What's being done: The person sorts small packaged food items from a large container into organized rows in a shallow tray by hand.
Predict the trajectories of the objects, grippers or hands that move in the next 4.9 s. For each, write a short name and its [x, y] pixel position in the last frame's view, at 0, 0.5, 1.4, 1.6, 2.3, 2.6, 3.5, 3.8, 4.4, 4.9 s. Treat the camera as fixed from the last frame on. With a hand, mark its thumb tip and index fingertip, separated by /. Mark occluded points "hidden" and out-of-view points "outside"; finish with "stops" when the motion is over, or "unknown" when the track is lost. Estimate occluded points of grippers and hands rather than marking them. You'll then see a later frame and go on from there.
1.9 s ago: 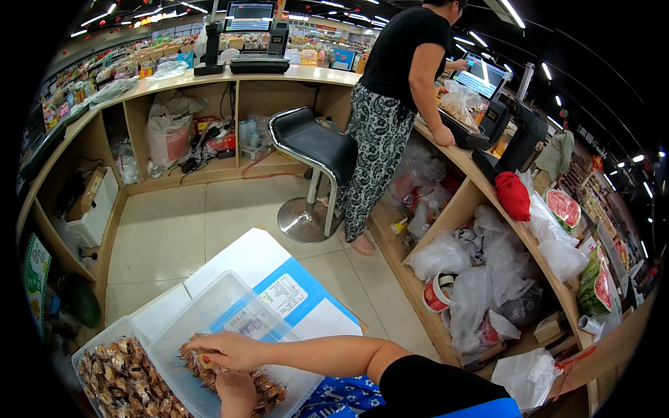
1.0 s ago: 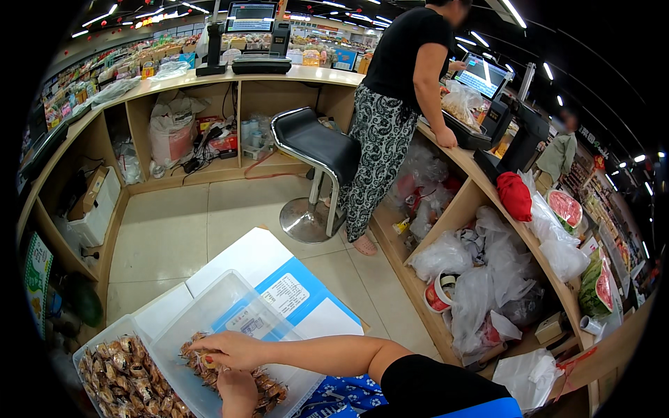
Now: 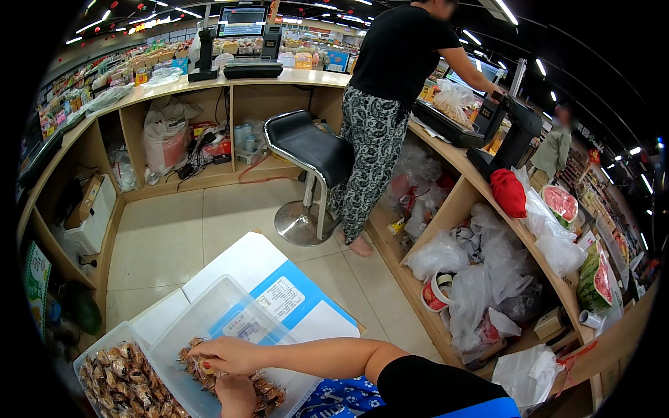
small wrapped pastry: [207, 365] [213, 319] [224, 342] [223, 339] hidden hidden hidden hidden hidden hidden
small wrapped pastry: hidden hidden hidden hidden hidden hidden hidden hidden [126, 415] [162, 336]
left hand: [241, 381]/[237, 373] [245, 374]/[236, 359] [245, 371]/[234, 354] [235, 361]/[220, 343] [248, 347]/[233, 330] [258, 342]/[244, 326] [259, 338]/[245, 322] [259, 335]/[245, 320] [257, 336]/[243, 322] [244, 352]/[230, 334]
right hand: [206, 364]/[189, 355] [213, 319]/[207, 308] [228, 340]/[216, 337] [226, 337]/[215, 334] [169, 359]/[156, 355] [132, 415]/[118, 411] outside outside [137, 409]/[118, 405] [179, 334]/[164, 321]

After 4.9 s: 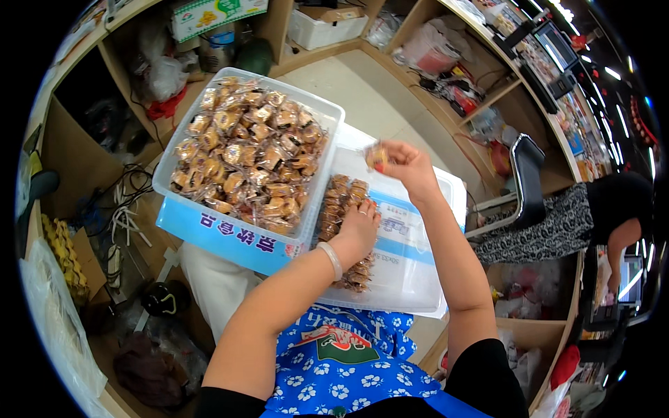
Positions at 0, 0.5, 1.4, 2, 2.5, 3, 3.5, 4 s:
small wrapped pastry: [376, 157] [370, 192] stops
left hand: [370, 233]/[375, 212] [361, 232]/[368, 211] [362, 230]/[368, 210] [362, 274]/[373, 249] [328, 301]/[333, 287] [338, 295]/[342, 280] [332, 298]/[337, 284] [207, 219]/[197, 205]
right hand: [375, 170]/[374, 149] [375, 203]/[371, 188] [373, 206]/[367, 193] [384, 204]/[380, 184] [412, 213]/[412, 200] [369, 233]/[359, 244] [391, 214]/[391, 197] [193, 155]/[184, 146]

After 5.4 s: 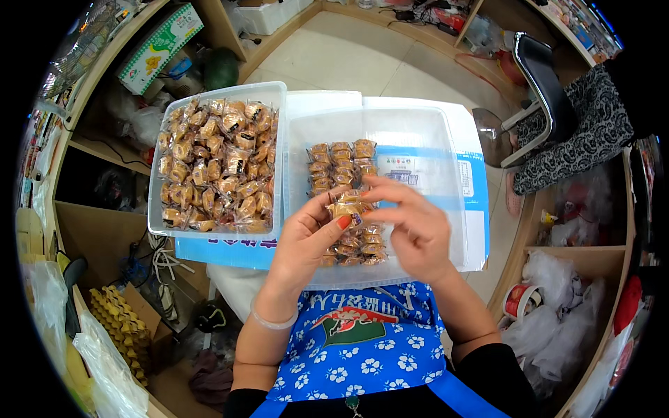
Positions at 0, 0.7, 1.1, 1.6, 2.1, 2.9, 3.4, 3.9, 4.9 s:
small wrapped pastry: [348, 208] [380, 244] [398, 243] [400, 249] hidden hidden hidden hidden hidden
small wrapped pastry: hidden hidden hidden hidden [229, 136] [243, 138] [237, 146] hidden hidden
left hand: [344, 216]/[348, 191] [367, 250]/[382, 219] [384, 246]/[394, 216] [392, 259]/[395, 252] [396, 251]/[399, 245] [400, 252]/[401, 246] [400, 251]/[401, 246] [397, 254]/[396, 248] [398, 245]/[406, 241]
right hand: [380, 224]/[370, 208] [414, 245]/[410, 242] [404, 250]/[404, 243] [400, 206]/[387, 197] [231, 141]/[222, 134] [236, 126]/[238, 130] [249, 161]/[239, 156] [241, 147]/[242, 144] [239, 170]/[238, 158]

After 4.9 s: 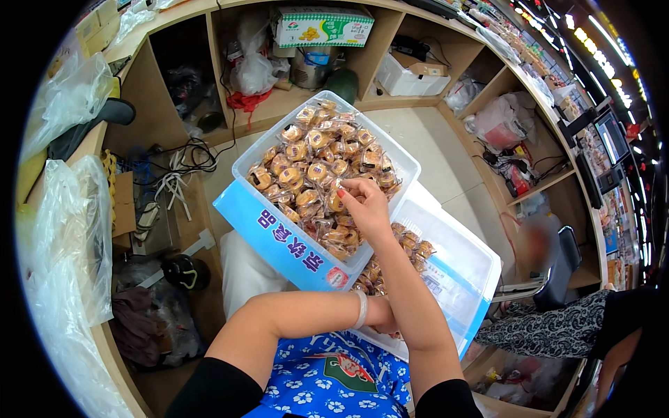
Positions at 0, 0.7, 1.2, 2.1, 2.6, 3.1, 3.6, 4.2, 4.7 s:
small wrapped pastry: [337, 196] [329, 211] [331, 214] [402, 311] [396, 328] [395, 325] [390, 318] [391, 319] hidden
left hand: [399, 330]/[404, 330] [386, 322]/[398, 319] [390, 331]/[396, 329] [377, 329]/[391, 329] [377, 330]/[390, 329] [375, 331]/[388, 330] [375, 331]/[390, 333] [381, 331]/[404, 318] [374, 331]/[394, 324]
right hand: [341, 194]/[344, 184] [328, 218]/[330, 191] [335, 216]/[341, 191] [411, 315]/[411, 303] [403, 330]/[409, 326] [392, 330]/[402, 327] [391, 318]/[399, 305] [394, 317]/[406, 299] [428, 314]/[449, 293]

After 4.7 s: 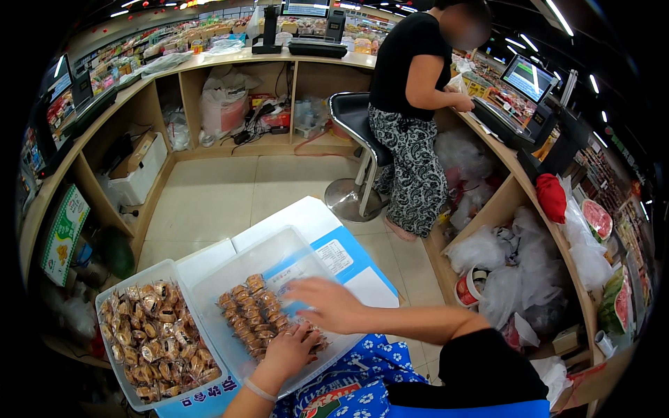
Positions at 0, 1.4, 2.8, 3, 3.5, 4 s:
left hand: [313, 358]/[315, 336] [308, 354]/[308, 329] [310, 351]/[313, 329] [313, 343]/[316, 324] [321, 334]/[321, 325] [332, 327]/[329, 318]
right hand: [306, 316]/[293, 289] [330, 302]/[319, 278] [340, 301]/[329, 277] [342, 293]/[333, 271] [190, 319]/[174, 313] [123, 300]/[112, 293]

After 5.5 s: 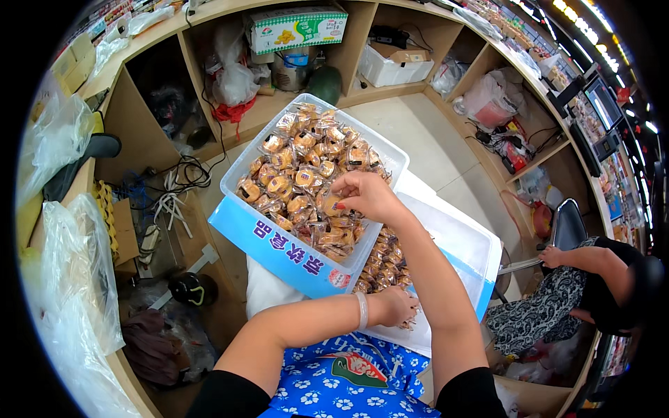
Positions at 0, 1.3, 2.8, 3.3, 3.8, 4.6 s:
small wrapped pastry: [334, 205] [414, 289] [413, 290] [413, 290] hidden hidden
small wrapped pastry: hidden hidden [347, 191] [340, 220] [331, 214] [344, 183]
left hand: [401, 315]/[406, 313] [386, 321]/[408, 311] [401, 315]/[412, 310] [401, 316]/[413, 311] [401, 311]/[418, 307] [395, 319]/[411, 306]
right hand: [343, 203]/[334, 190] [416, 296]/[417, 275] [359, 202]/[353, 189] [346, 225]/[352, 216] [329, 226]/[334, 199] [337, 209]/[339, 187]

